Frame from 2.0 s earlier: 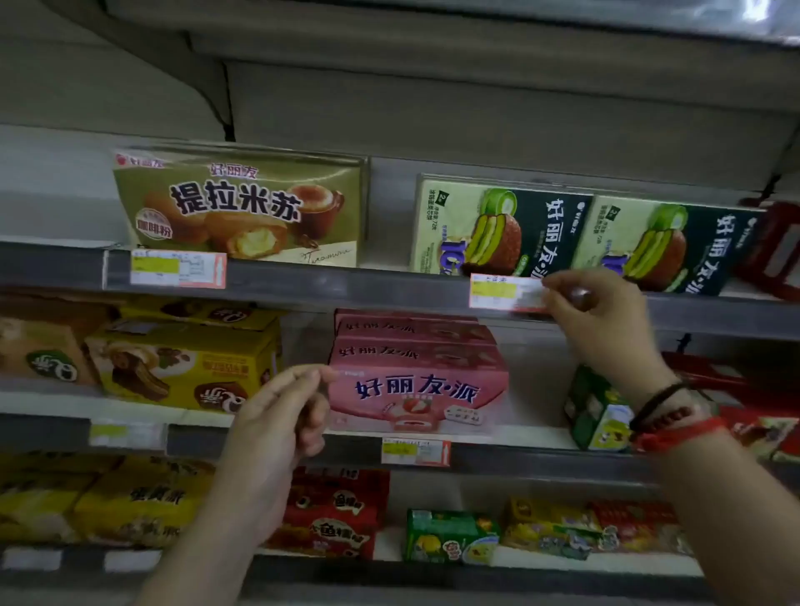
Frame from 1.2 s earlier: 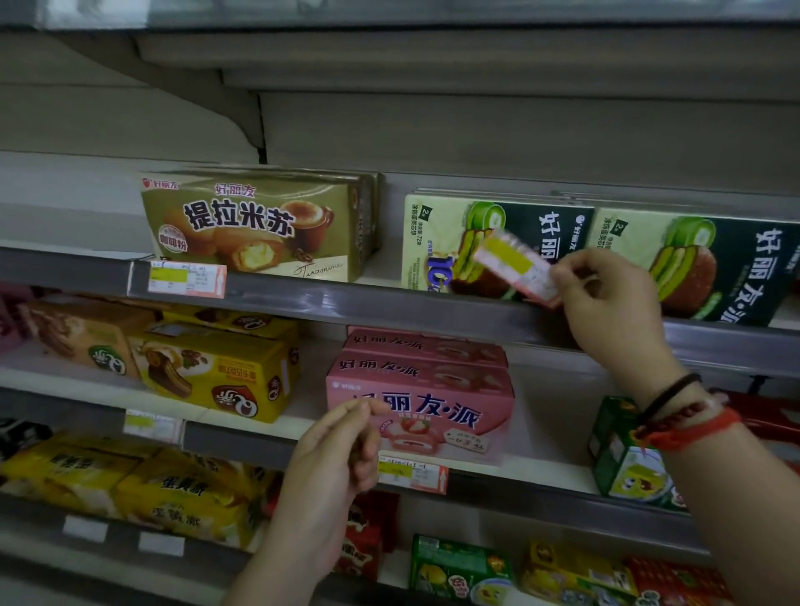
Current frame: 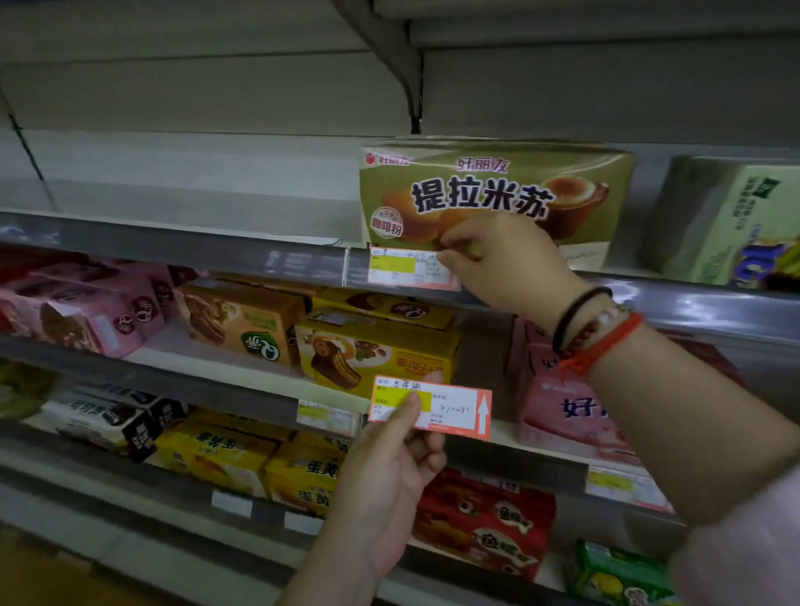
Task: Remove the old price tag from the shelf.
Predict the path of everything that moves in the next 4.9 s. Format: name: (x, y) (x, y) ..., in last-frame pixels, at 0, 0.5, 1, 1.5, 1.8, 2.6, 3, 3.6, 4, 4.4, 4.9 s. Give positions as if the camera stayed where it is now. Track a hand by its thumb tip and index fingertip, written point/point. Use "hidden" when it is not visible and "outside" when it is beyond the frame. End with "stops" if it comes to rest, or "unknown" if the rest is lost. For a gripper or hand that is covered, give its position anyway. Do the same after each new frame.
orange-edged old price tag: (431, 407) (382, 402) (354, 434) hidden hidden hidden hidden hidden hidden hidden hidden
orange-edged old price tag: (414, 269) (413, 268) (363, 407) (317, 461) (296, 459) (301, 461) hidden hidden hidden hidden hidden
orange-edged old price tag: (328, 417) (328, 417) (328, 417) (328, 417) (327, 416) (322, 404) (382, 476) (526, 518) (573, 530) (618, 546) hidden
orange-edged old price tag: (630, 489) (630, 489) (630, 489) (630, 489) (630, 489) (630, 489) (630, 489) (630, 489) (627, 487) (671, 444) (660, 554)
left hand: (423, 396)/(444, 375) (379, 404)/(406, 377) (361, 444)/(375, 417) (321, 456)/(328, 444) (298, 454)/(308, 440) (302, 465)/(311, 457) (378, 501)/(391, 473) (522, 522)/(529, 515) (576, 539)/(578, 529) (620, 555)/(625, 544) (652, 579)/(674, 554)
right hand: (438, 241)/(438, 242) (432, 242)/(432, 244) (381, 389)/(380, 402) (356, 416)/(342, 418) (347, 411)/(348, 402) (334, 409)/(331, 411) (393, 467)/(396, 471) (666, 489)/(655, 465) (658, 481)/(651, 474) (695, 455)/(700, 465) (675, 538)/(694, 550)

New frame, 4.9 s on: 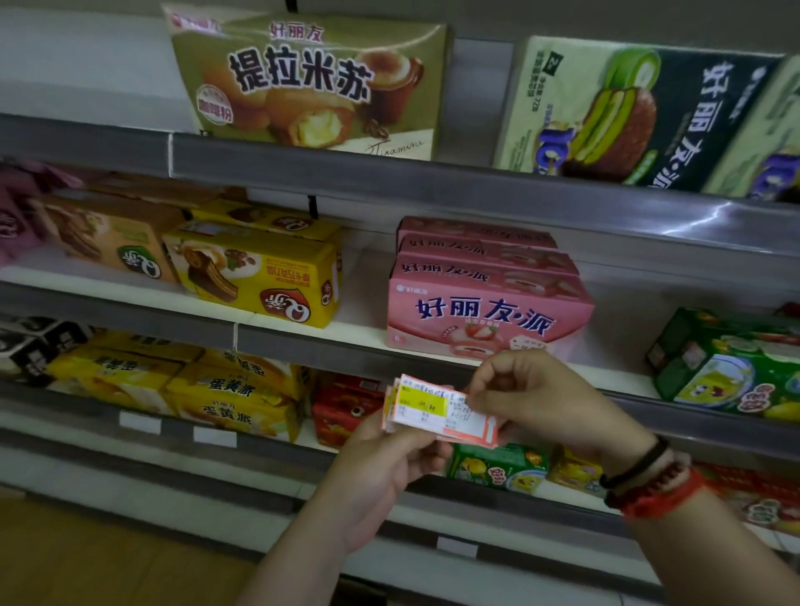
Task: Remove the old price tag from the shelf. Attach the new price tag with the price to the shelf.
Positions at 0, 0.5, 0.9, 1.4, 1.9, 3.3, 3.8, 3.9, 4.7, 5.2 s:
orange-edged old price tag: (445, 412) (377, 406) (300, 368) (175, 276) (68, 75) (72, 133) stops
white price tag marked 12元: hidden hidden hidden (140, 132) (140, 132) (140, 132) (145, 135) (144, 133) (111, 91) (121, 103)
left hand: (436, 431)/(450, 409) (356, 392)/(382, 379) (283, 360)/(305, 338) (121, 264)/(117, 224) outside (41, 93)/(61, 85) (118, 135)/(156, 120) (119, 134)/(155, 119) (89, 85)/(121, 75) (143, 156)/(146, 123)
right hand: (459, 399)/(465, 404) (392, 388)/(379, 369) (304, 349)/(267, 342) (164, 254)/(136, 248) (72, 70)/(45, 52) (145, 112)/(161, 118) (157, 127)/(173, 129) (156, 130)/(168, 124) (128, 91)/(108, 56) (134, 89)/(92, 83)

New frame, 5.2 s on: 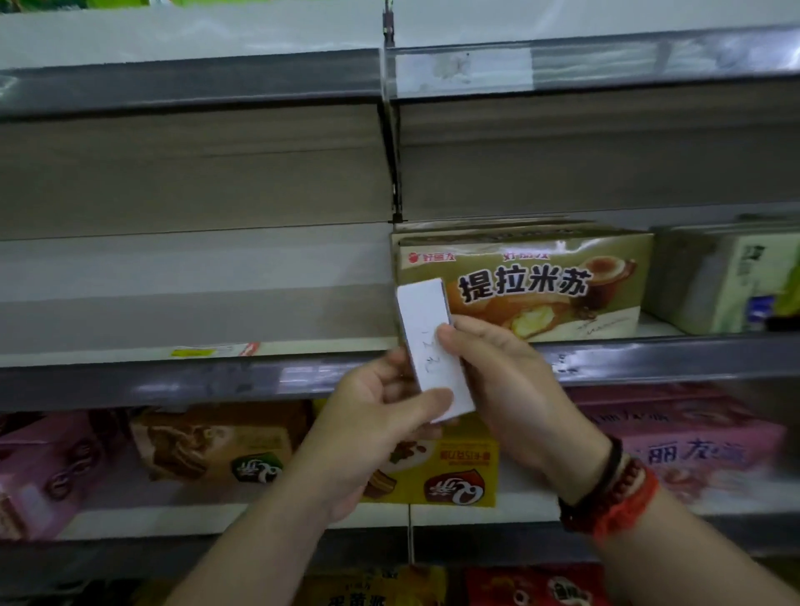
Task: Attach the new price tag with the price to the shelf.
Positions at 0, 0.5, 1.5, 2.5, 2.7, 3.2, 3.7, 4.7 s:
white price tag marked 12元: (435, 350) (564, 475) (612, 484) (720, 327) (713, 307) (681, 315) (664, 316) (673, 322)
white price tag marked 7元: hidden hidden hidden (538, 392) (528, 369) hidden hidden hidden
left hand: (452, 395)/(455, 363) (516, 442)/(522, 427) (616, 509)/(621, 454) (514, 351)/(563, 341) (501, 322)/(548, 301) (657, 318)/(625, 293) (624, 322)/(611, 312) (629, 318)/(644, 319)
right hand: (434, 332)/(403, 337) (529, 452)/(521, 486) (602, 453)/(636, 470) (725, 314)/(720, 319) (712, 287)/(715, 298) (664, 294)/(667, 304) (664, 296)/(661, 305) (675, 313)/(669, 299)

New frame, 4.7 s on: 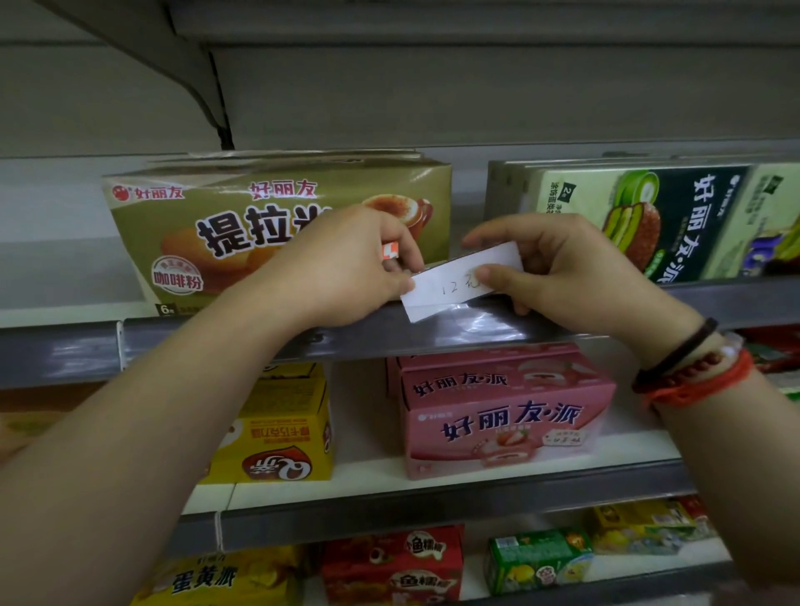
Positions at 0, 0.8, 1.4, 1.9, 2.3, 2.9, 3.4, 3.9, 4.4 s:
white price tag marked 12元: (461, 281) (442, 291) (433, 295) (434, 297) (424, 306) (404, 312) (336, 320) (255, 328) (233, 330)
left hand: (419, 277)/(433, 277) (399, 288)/(410, 288) (396, 293)/(405, 290) (393, 292)/(407, 292) (386, 292)/(402, 293) (360, 292)/(377, 294) (291, 299)/(305, 305) (205, 310)/(213, 315) (174, 308)/(190, 310)
right hand: (472, 269)/(458, 251) (471, 277)/(450, 248) (472, 279)/(445, 255) (476, 268)/(447, 254) (463, 285)/(443, 267) (450, 279)/(422, 275) (383, 290)/(353, 286) (305, 295)/(272, 297) (282, 297)/(245, 299)

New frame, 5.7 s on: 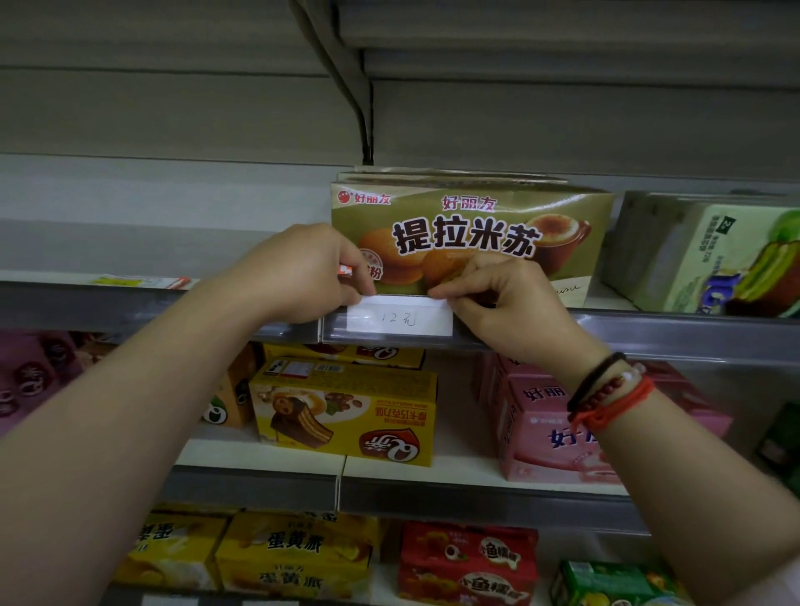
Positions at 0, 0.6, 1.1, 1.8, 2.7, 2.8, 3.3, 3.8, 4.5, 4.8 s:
white price tag marked 7元: hidden (402, 327) (526, 362) (609, 373) outside outside outside outside outside outside
bunch of white price tags: hidden hidden hidden (553, 372) (742, 309) (783, 301) outside outside outside outside
left hand: (366, 290)/(381, 292) (388, 214)/(437, 205) (527, 296)/(557, 290) (550, 335)/(596, 328) (778, 330)/(779, 338) outside outside outside outside outside
right hand: (452, 294)/(427, 288) (470, 293)/(460, 283) (527, 386)/(539, 397) (626, 373)/(600, 393) outside outside outside outside outside outside

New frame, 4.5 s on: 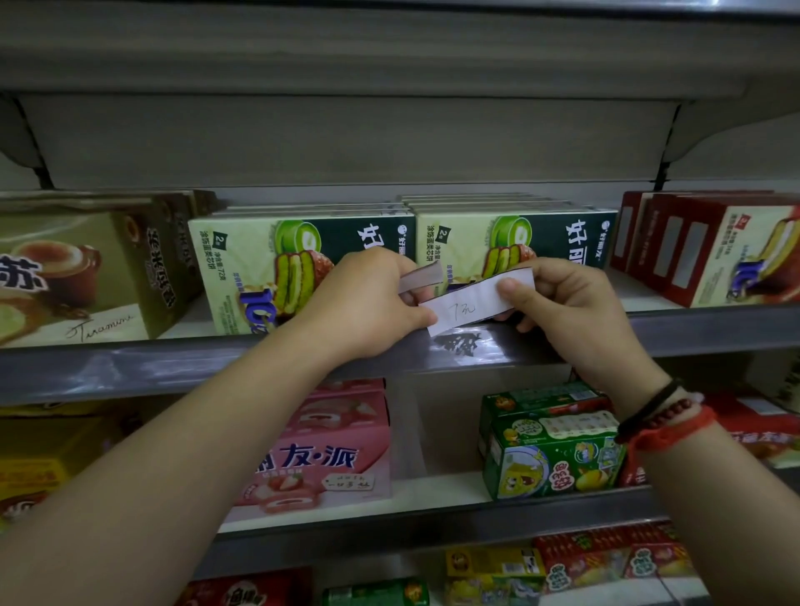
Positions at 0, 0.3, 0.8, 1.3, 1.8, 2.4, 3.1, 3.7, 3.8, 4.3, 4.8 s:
white price tag marked 7元: (478, 301) (476, 304) (456, 310) (428, 319) (418, 325) (391, 328) (374, 332) (362, 337) (361, 338) (362, 342) (362, 345)
bunch of white price tags: (420, 277) (417, 281) (405, 292) (382, 296) (371, 299) (343, 300) (326, 303) (311, 303) (311, 306) (311, 311) (313, 313)
left hand: (439, 312)/(430, 308) (429, 302)/(444, 290) (407, 303)/(423, 300) (376, 307)/(389, 309) (372, 315)/(388, 308) (348, 318)/(360, 309) (331, 306)/(354, 300) (320, 306)/(335, 305) (320, 309)/(334, 307) (318, 315)/(334, 310) (321, 317)/(337, 312)
right hand: (496, 278)/(491, 280) (490, 283)/(485, 286) (478, 296)/(474, 273) (462, 298)/(447, 277) (458, 298)/(436, 278) (434, 306)/(418, 285) (429, 312)/(409, 303) (421, 327)/(394, 308) (421, 330)/(396, 311) (416, 323)/(398, 310) (414, 325)/(399, 313)

